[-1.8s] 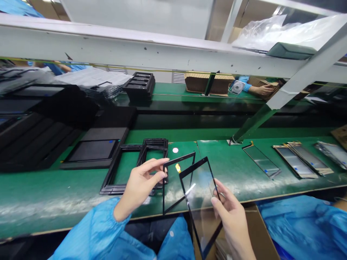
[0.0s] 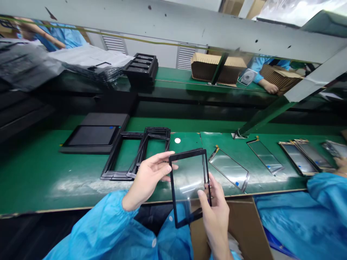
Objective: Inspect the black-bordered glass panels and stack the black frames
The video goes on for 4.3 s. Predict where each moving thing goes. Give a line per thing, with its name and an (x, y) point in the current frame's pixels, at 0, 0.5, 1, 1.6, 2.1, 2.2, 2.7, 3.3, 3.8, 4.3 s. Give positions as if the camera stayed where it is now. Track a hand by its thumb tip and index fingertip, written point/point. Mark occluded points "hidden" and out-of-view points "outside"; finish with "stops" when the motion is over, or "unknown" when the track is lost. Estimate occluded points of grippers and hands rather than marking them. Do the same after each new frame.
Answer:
black-bordered glass panel: (191, 188) (192, 203) (192, 205) (184, 194) (183, 191) (182, 195) (170, 204) (182, 202) (192, 206) (188, 193)
black plastic frame: (189, 186) (192, 203) (192, 205) (184, 194) (183, 191) (182, 195) (170, 204) (182, 202) (192, 206) (188, 193)
left hand: (173, 165)/(173, 153) (173, 177)/(175, 166) (179, 189)/(185, 173) (170, 175)/(164, 166) (167, 173)/(166, 155) (173, 177)/(179, 164) (186, 187)/(194, 183) (177, 176)/(179, 173) (178, 191)/(185, 170) (168, 175)/(168, 165)
right hand: (200, 190)/(207, 175) (213, 174)/(210, 169) (198, 178)/(196, 177) (220, 180)/(211, 191) (213, 182)/(208, 178) (209, 184)/(204, 180) (194, 186)/(190, 180) (211, 175)/(198, 178) (193, 183)/(186, 186) (223, 185)/(215, 177)

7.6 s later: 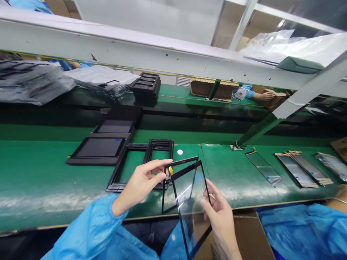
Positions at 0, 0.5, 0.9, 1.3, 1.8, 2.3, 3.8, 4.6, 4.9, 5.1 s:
black-bordered glass panel: (193, 207) (190, 202) (189, 201) (189, 199) (188, 209) (190, 210) (170, 194) (161, 201) (166, 202) (169, 200)
black plastic frame: (181, 185) (185, 195) (187, 198) (188, 198) (188, 209) (189, 211) (170, 195) (162, 202) (166, 203) (169, 201)
left hand: (168, 173)/(172, 162) (172, 178)/(175, 165) (173, 178)/(174, 164) (173, 177)/(174, 163) (175, 184)/(177, 172) (173, 189)/(177, 178) (159, 182)/(159, 161) (164, 184)/(171, 181) (164, 186)/(169, 182) (163, 187)/(168, 179)
right hand: (202, 198)/(205, 182) (200, 198)/(207, 182) (200, 198)/(206, 182) (198, 198)/(206, 183) (210, 189)/(208, 175) (207, 184)/(202, 182) (199, 188)/(198, 185) (195, 180)/(187, 181) stops

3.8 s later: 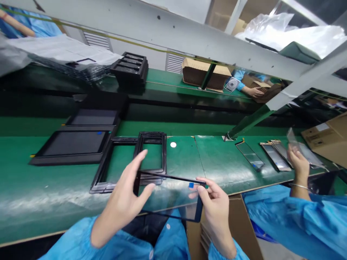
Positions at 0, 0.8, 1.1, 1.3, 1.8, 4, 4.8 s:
black-bordered glass panel: (169, 197) (163, 206) (166, 208) (168, 207) (174, 199) (80, 100) (80, 100)
black plastic frame: (169, 197) (163, 206) (166, 208) (168, 207) (174, 199) (80, 100) (80, 100)
black foam tray: (87, 127) (87, 127) (87, 127) (87, 127) (87, 127) (71, 135) (58, 131)
left hand: (154, 181)/(152, 158) (159, 183)/(166, 177) (160, 185)/(164, 178) (158, 185)/(163, 175) (153, 180)/(153, 169) (34, 131)/(37, 130) (115, 144)/(123, 142)
right hand: (197, 183)/(195, 179) (194, 176)/(184, 177) (195, 176)/(184, 179) (195, 176)/(182, 179) (213, 176)/(201, 171) (84, 127)/(91, 123) (187, 165)/(186, 160)

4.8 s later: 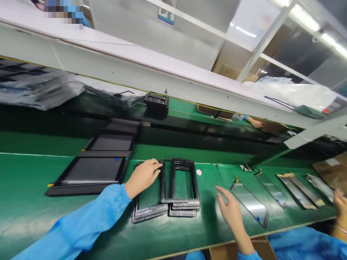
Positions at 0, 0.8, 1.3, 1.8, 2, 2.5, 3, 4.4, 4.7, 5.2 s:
black-bordered glass panel: (250, 203) (246, 221) (233, 244) (227, 246) (229, 245) (228, 244) (228, 244) (224, 234) (227, 243) (231, 250)
black plastic frame: (181, 181) (198, 188) (222, 213) (222, 215) (222, 215) (220, 214) (223, 217) (222, 232) (224, 243) (226, 250)
left hand: (158, 169)/(162, 166) (196, 169)/(192, 158) (219, 200)/(217, 187) (216, 204)/(217, 192) (218, 205)/(217, 192) (216, 205)/(217, 194) (217, 204)/(217, 193) (215, 204)/(208, 189) (222, 215)/(215, 201) (216, 217)/(216, 206)
right hand: (220, 194)/(216, 188) (258, 240)/(248, 227) (252, 241)/(246, 221) (244, 238)/(237, 219) (247, 239)/(239, 219) (245, 239)/(239, 219) (244, 239)/(239, 219) (240, 238)/(237, 219) (251, 221)/(244, 202) (250, 217)/(241, 214)

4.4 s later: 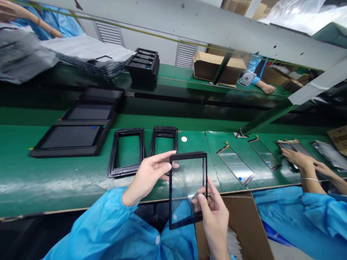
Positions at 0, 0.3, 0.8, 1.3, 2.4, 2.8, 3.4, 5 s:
black-bordered glass panel: (188, 190) (188, 197) (188, 202) (182, 192) (179, 196) (174, 198) (178, 203) (170, 199)
black plastic frame: (188, 188) (188, 197) (188, 202) (182, 192) (179, 196) (174, 198) (178, 203) (170, 199)
left hand: (174, 163)/(175, 151) (178, 173)/(179, 162) (172, 175)/(177, 166) (171, 170)/(172, 164) (181, 180)/(188, 176) (184, 182)/(193, 177) (173, 175)/(177, 166) (172, 183)/(181, 174)
right hand: (202, 193)/(207, 179) (213, 178)/(214, 163) (209, 174)/(203, 173) (216, 175)/(205, 181) (205, 183)/(201, 179) (197, 185)/(191, 170) (205, 172)/(194, 185) (199, 179)/(198, 176)

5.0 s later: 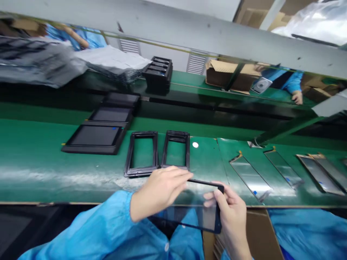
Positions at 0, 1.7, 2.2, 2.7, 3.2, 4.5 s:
black-bordered glass panel: (187, 204) (92, 137) stops
black plastic frame: (187, 204) (92, 137) stops
black-bordered glass panel: (250, 178) (232, 193) (228, 201) (205, 204) (205, 204) (200, 195)
black plastic frame: (176, 150) (174, 153) (191, 166) (200, 184) (200, 184) (200, 193)
left hand: (187, 188)/(196, 180) (172, 135)/(170, 130) (180, 139)/(180, 131) (184, 169)/(189, 160) (185, 170)/(189, 161) (187, 170)/(186, 158)
right hand: (214, 187)/(212, 184) (228, 211)/(227, 198) (245, 202)/(248, 187) (217, 199)/(220, 183) (216, 198)/(220, 183) (210, 195)/(217, 180)

